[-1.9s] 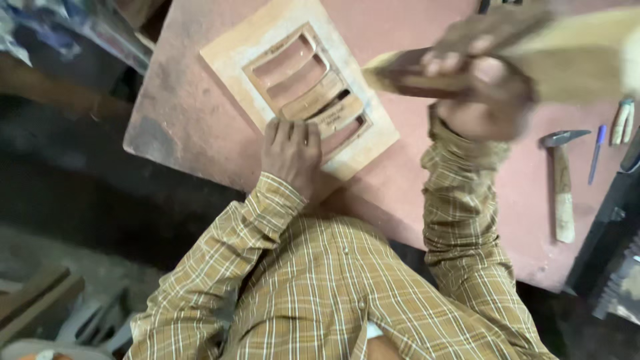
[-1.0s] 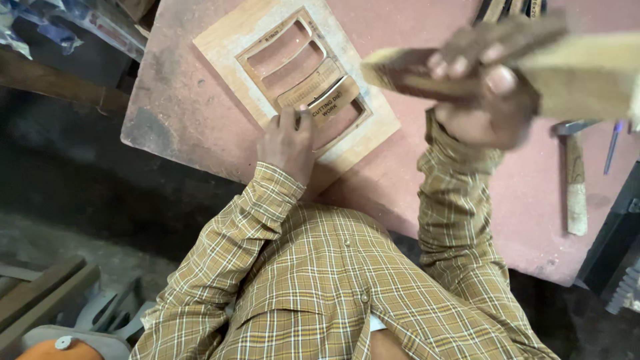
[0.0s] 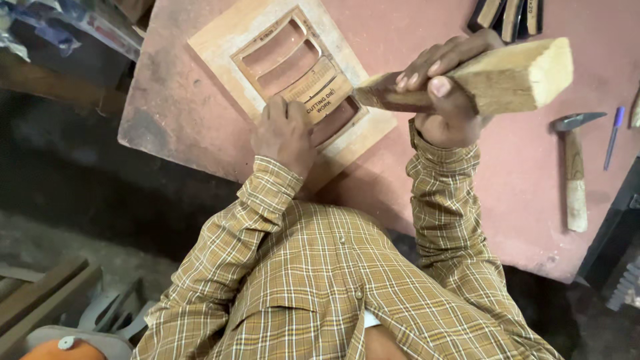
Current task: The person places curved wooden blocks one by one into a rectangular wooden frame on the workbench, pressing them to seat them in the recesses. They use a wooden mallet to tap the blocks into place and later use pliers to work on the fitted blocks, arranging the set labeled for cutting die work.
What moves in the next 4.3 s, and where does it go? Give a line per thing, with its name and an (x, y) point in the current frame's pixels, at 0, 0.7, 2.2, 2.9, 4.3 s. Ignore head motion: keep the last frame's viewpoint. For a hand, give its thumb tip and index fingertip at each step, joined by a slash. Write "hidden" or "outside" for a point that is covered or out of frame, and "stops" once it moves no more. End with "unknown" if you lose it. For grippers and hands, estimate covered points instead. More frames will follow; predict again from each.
long wooden mallet bar: (465, 83) (482, 93) (460, 50) (407, 12) (330, 115)
curved block labeled CUTTING DIE WORK: (323, 102) (321, 103) (325, 97) hidden (320, 87)
left hand: (304, 124)/(298, 119) (301, 127)/(295, 114) (299, 110)/(298, 97) (315, 91)/(309, 76) (347, 197)/(340, 199)
right hand: (434, 74)/(445, 63) (452, 81)/(457, 74) (420, 67)/(431, 35) outside (389, 134)/(378, 110)

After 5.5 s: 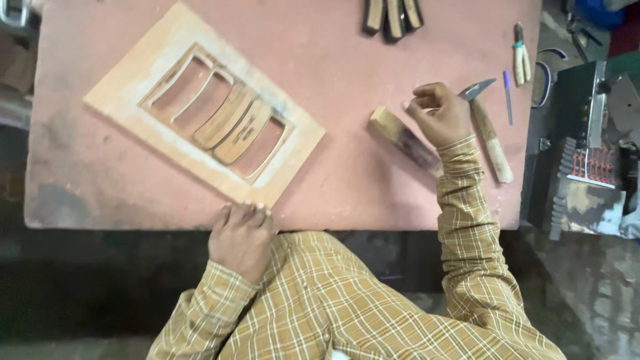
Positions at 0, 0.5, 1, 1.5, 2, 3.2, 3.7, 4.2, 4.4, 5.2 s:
rectangular wooden die frame: (207, 114) (213, 109) (216, 108) (228, 103) (216, 111) stops
curved block labeled 16x20: (411, 12) outside (355, 6) (374, 13) (299, 159) (294, 149) (319, 125) (320, 139) (321, 145) (324, 174)
black steel die band: (417, 13) outside (358, 1) (377, 10) (293, 164) (283, 135) (217, 157) (291, 178) (319, 165) (348, 125)
plain curved wooden block: (394, 18) (400, 5) (352, 27) (366, 30) stops
black steel die band: (390, 22) (398, 10) (352, 30) (367, 29) stops
pale curved block with black band: (374, 14) (374, 14) (338, 44) (349, 45) stops
left hand: (265, 230)/(265, 213) (276, 220)/(266, 211) (280, 218)/(268, 207) (283, 212)/(277, 208) (316, 187)/(300, 164) (293, 154)/(287, 137) (257, 142)/(261, 143) (289, 150)/(315, 179) (287, 184)/(294, 160) (221, 172)/(213, 160)
right hand: (406, 102)/(418, 92) outside (345, 60)/outside (375, 8)/(378, 2) (318, 176)/(322, 171) (311, 123)/(302, 116) (318, 134)/(312, 120) (304, 198)/(298, 144) (344, 164)/(344, 144) (360, 126)/(365, 104)

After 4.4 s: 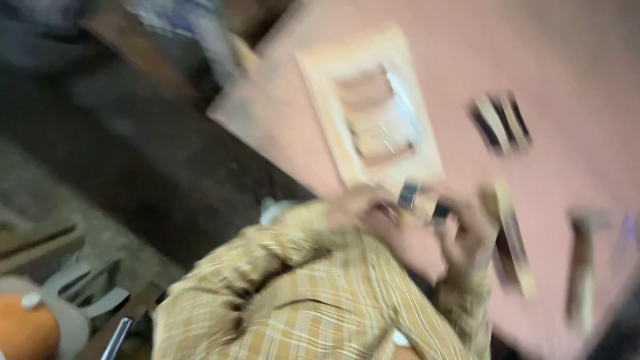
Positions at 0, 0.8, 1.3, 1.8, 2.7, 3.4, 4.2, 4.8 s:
long wooden mallet bar: (508, 238) (508, 238) (508, 238) (508, 238) (573, 96) (508, 30) (571, 238) (512, 218)
curved block labeled 16x20: (428, 189) (424, 212) (424, 212) (424, 212) (424, 212) (424, 212) (424, 212) (360, 97)
black steel die band: (422, 203) (472, 184) (380, 97) (371, 110) (373, 110) (373, 106) (361, 113) (361, 113)
left hand: (383, 203)/(395, 188) (352, 163)/(354, 151) (347, 113)/(357, 107) (332, 125)/(338, 119) (335, 124)/(350, 115) (336, 128)/(336, 125) (376, 182)/(385, 168) (353, 110)/(351, 89)
right hand: (442, 215)/(450, 199) (475, 192)/(495, 176) (402, 99)/(388, 79) (462, 198)/(502, 171) (617, 87)/(601, 57) (494, 17)/(497, 1) (568, 217)/(583, 209) (513, 204)/(527, 201)

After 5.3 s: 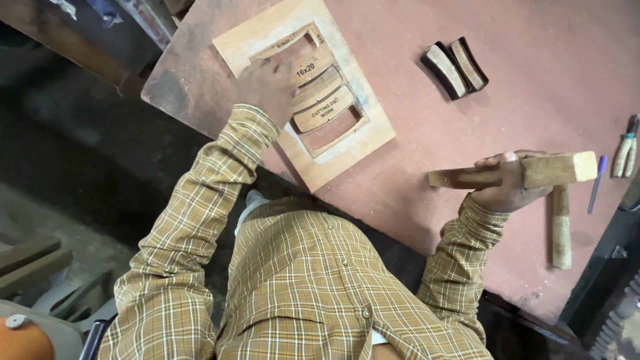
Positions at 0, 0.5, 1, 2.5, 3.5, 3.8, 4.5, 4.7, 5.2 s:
long wooden mallet bar: (512, 173) (480, 121) hidden (367, 56) (357, 81) (362, 89) (370, 90) (380, 74) (365, 70)
left hand: (300, 88)/(292, 61) (298, 84)/(299, 70) (307, 78)/(304, 65) (293, 84)/(294, 66) (300, 92)/(290, 70) (289, 94)/(290, 64) (288, 96)/(292, 79) (293, 93)/(292, 82) (303, 90)/(295, 71)
right hand: (514, 156)/(526, 153) (449, 144)/(454, 137) unknown

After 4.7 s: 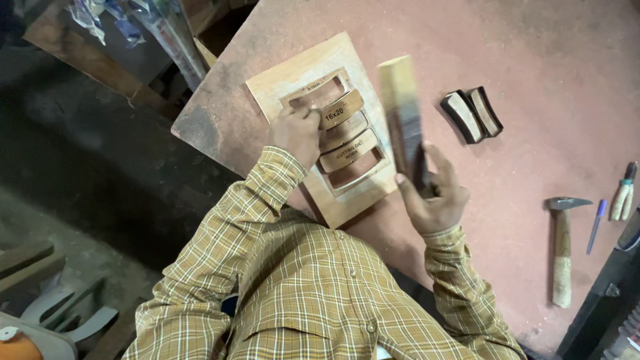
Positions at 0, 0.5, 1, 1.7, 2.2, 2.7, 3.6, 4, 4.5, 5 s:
long wooden mallet bar: (407, 128) (391, 120) (436, 152) (402, 149) (456, 121) (364, 129) (406, 138) (447, 152) (486, 186) (486, 186)
plain curved wooden block: (485, 112) (485, 112) (485, 112) (485, 112) (485, 112) (485, 112) (485, 112) (485, 112) (485, 112) (499, 101)
left hand: (314, 129)/(314, 118) (325, 127)/(318, 108) (203, 94)/(157, 57) (314, 198)/(313, 166) (321, 197)/(317, 170) (323, 196)/(319, 168) (319, 198)/(315, 172) (321, 210)/(311, 179) (308, 211)/(299, 182) (327, 218)/(320, 185)
right hand: (401, 175)/(430, 142) (389, 168)/(408, 135) (424, 186)/(452, 157) (403, 198)/(437, 166) (422, 199)/(484, 172) (372, 180)/(389, 146) (400, 183)/(428, 154) (441, 193)/(468, 174) (510, 151)/(521, 138) (494, 121)/(507, 99)

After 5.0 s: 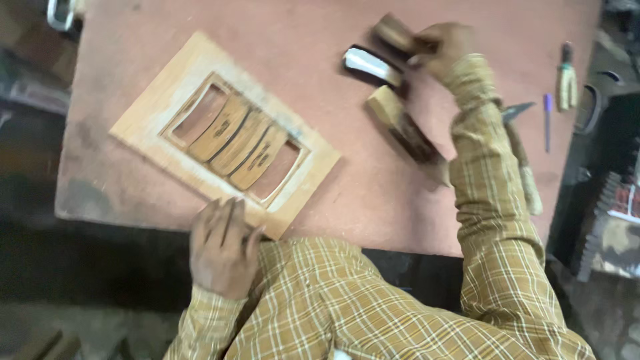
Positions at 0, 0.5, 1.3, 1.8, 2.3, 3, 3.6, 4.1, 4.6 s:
rectangular wooden die frame: (228, 137) (228, 137) (228, 137) (228, 137) (232, 147) (219, 177) (171, 217) stops
plain curved wooden block: (398, 38) (299, 197) (324, 204) (361, 180) (354, 200) stops
black steel die band: (396, 41) (295, 188) (291, 189) (290, 206) (346, 185) (344, 168) (198, 140) (187, 154) (201, 158)
left hand: (264, 229)/(243, 201) (300, 208)/(293, 183) (301, 210)/(290, 203) (301, 219)/(301, 201) (144, 107)/(89, 58) (175, 170)/(148, 141) (174, 177)/(172, 150) (175, 183)/(177, 175) (189, 192)/(188, 184)
right hand: (403, 60)/(408, 32) (311, 216)/(318, 183) (333, 204)/(330, 181) (337, 215)/(336, 180) (336, 194)/(326, 185) (338, 181)/(342, 160) (233, 114)/(198, 109) (203, 140)/(164, 131) (209, 158)/(169, 142)

